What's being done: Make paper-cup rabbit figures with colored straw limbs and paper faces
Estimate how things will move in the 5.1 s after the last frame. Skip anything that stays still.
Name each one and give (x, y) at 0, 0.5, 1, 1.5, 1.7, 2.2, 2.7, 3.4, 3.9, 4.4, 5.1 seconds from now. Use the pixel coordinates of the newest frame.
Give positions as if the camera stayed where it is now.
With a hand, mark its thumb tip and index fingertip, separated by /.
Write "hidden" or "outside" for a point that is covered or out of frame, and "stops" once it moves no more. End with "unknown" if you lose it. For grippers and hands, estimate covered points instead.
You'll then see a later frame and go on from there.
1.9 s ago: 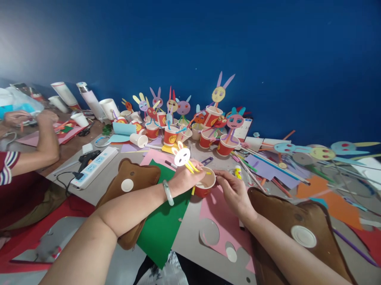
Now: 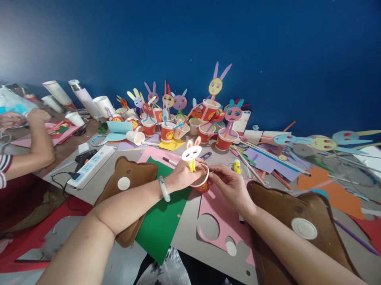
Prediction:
red paper cup rabbit with white face and yellow straw arms: (199, 174) (199, 174) (199, 174) (199, 173) (200, 171) (203, 167) (204, 166) (201, 168) stops
left hand: (204, 171)/(207, 174) (204, 170)/(207, 172) (200, 171)/(201, 173) (205, 172)/(206, 173) (203, 171)/(205, 168) (200, 164)/(196, 164) (203, 163)/(199, 166) (201, 168)/(197, 171) (202, 170)/(199, 172) unknown
right hand: (209, 172)/(205, 169) (209, 172)/(205, 169) (209, 171)/(207, 170) (210, 170)/(210, 171) (213, 169)/(213, 169) (218, 165)/(217, 167) (221, 168)/(221, 169) (220, 168)/(221, 171) (212, 170)/(213, 168) (221, 166)/(218, 167) (204, 179)/(204, 166)

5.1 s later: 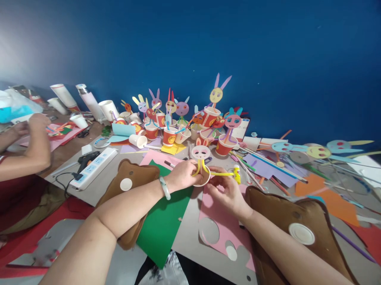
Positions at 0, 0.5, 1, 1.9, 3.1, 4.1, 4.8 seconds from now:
red paper cup rabbit with white face and yellow straw arms: (202, 173) (210, 172) (219, 169) (222, 175) (218, 177) (219, 183) (219, 182)
left hand: (205, 177)/(198, 180) (202, 161)/(205, 169) (204, 161)/(201, 166) (206, 178)/(210, 157) (213, 188)/(221, 180) (215, 198)/(225, 182) (214, 197)/(224, 182)
right hand: (205, 182)/(205, 170) (208, 184)/(208, 167) (211, 177)/(220, 167) (212, 180)/(224, 168) (224, 176)/(224, 170) (228, 178)/(233, 186) (229, 180)/(230, 186)

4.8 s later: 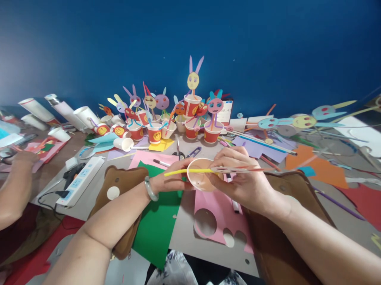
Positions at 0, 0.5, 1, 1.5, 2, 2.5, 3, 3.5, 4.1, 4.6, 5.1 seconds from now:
red paper cup rabbit with white face and yellow straw arms: (203, 173) (203, 173) (203, 171) (202, 166) (190, 152) (195, 156) (194, 154) (208, 152) (209, 152) (203, 156) (203, 157)
left hand: (200, 190)/(210, 172) (201, 190)/(211, 168) (202, 189)/(211, 169) (202, 189)/(211, 168) (196, 168)/(196, 155) (201, 177)/(202, 160) (200, 172)/(202, 159) (200, 172)/(207, 162) (197, 176)/(203, 158) (186, 151)/(191, 151) (187, 155)/(187, 155)
right hand: (211, 169)/(213, 175) (209, 170)/(213, 177) (206, 166)/(210, 165) (205, 161)/(205, 155) (211, 150)/(212, 143) (212, 147)/(212, 155) (196, 165)/(199, 155) (207, 153)/(202, 157) (208, 154)/(203, 154) (197, 166)/(199, 151) (199, 168)/(203, 149)

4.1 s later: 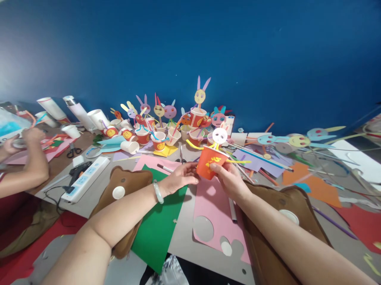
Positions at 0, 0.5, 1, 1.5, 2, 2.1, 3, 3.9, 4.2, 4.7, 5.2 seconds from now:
red paper cup rabbit with white face and yellow straw arms: (211, 161) (206, 164) (205, 165) (206, 173) (207, 171) (206, 170) (205, 168) (197, 168) (197, 168) (200, 163) (208, 162)
left hand: (199, 182)/(206, 166) (191, 158)/(195, 159) (191, 161)/(191, 162) (205, 189)/(209, 168) (207, 190)/(211, 170) (209, 190)/(213, 174) (212, 190)/(215, 173) (198, 185)/(207, 175) (195, 185)/(207, 178) (210, 185)/(209, 171) (198, 168)/(193, 168)
right hand: (211, 162)/(206, 162) (200, 173)/(203, 159) (201, 175)/(205, 158) (201, 183)/(202, 164) (200, 183)/(206, 165) (200, 182)/(206, 162) (201, 179)/(205, 159) (207, 186)/(204, 159) (206, 187)/(203, 160) (202, 174)/(200, 166) (216, 160)/(206, 166)

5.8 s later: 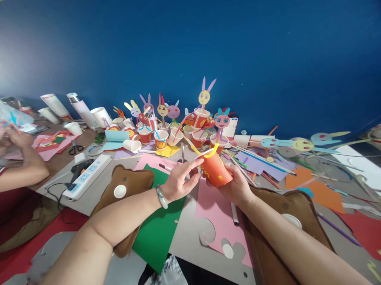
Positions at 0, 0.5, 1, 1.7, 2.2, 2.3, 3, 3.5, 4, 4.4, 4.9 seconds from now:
red paper cup rabbit with white face and yellow straw arms: (214, 165) (214, 166) (214, 168) (214, 167) (213, 167) (212, 166) (213, 162) (200, 165) (197, 162) stops
left hand: (198, 176)/(203, 160) (198, 177)/(204, 160) (198, 177)/(204, 158) (199, 177)/(205, 158) (198, 176)/(205, 159) (198, 176)/(205, 159) (204, 176)/(204, 154) (204, 169)/(208, 162) (194, 158)/(203, 159) (197, 159)/(206, 159) (199, 161)/(205, 158)
right hand: (222, 162)/(210, 167) (223, 162)/(209, 169) (222, 163)/(212, 170) (222, 163)/(209, 168) (221, 163)/(211, 168) (220, 163)/(211, 166) (213, 166)/(215, 158) (199, 178)/(204, 166) (200, 180)/(206, 157) (199, 180)/(206, 156) (198, 180)/(204, 159)

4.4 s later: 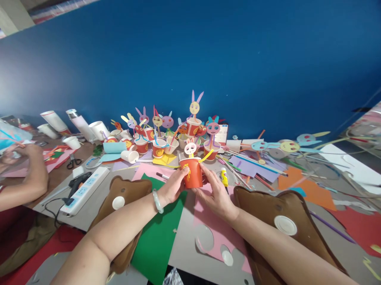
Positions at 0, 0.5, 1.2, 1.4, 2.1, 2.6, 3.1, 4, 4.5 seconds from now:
red paper cup rabbit with white face and yellow straw arms: (191, 170) (190, 170) (182, 160) (183, 161) (188, 167) (197, 171) (199, 172) (194, 170) (201, 180)
left hand: (190, 166)/(200, 166) (192, 168)/(198, 165) (178, 156)/(186, 161) (179, 157)/(187, 161) (188, 167)/(191, 164) (201, 184)/(203, 172) (202, 188)/(202, 175) (199, 182)/(199, 172) (204, 196)/(207, 179)
right hand: (194, 186)/(198, 163) (194, 187)/(197, 165) (196, 190)/(189, 180) (200, 187)/(194, 185) (197, 185)/(198, 185) (194, 185)/(198, 177) (196, 185)/(198, 183) (217, 168)/(214, 153) (212, 163)/(212, 163)

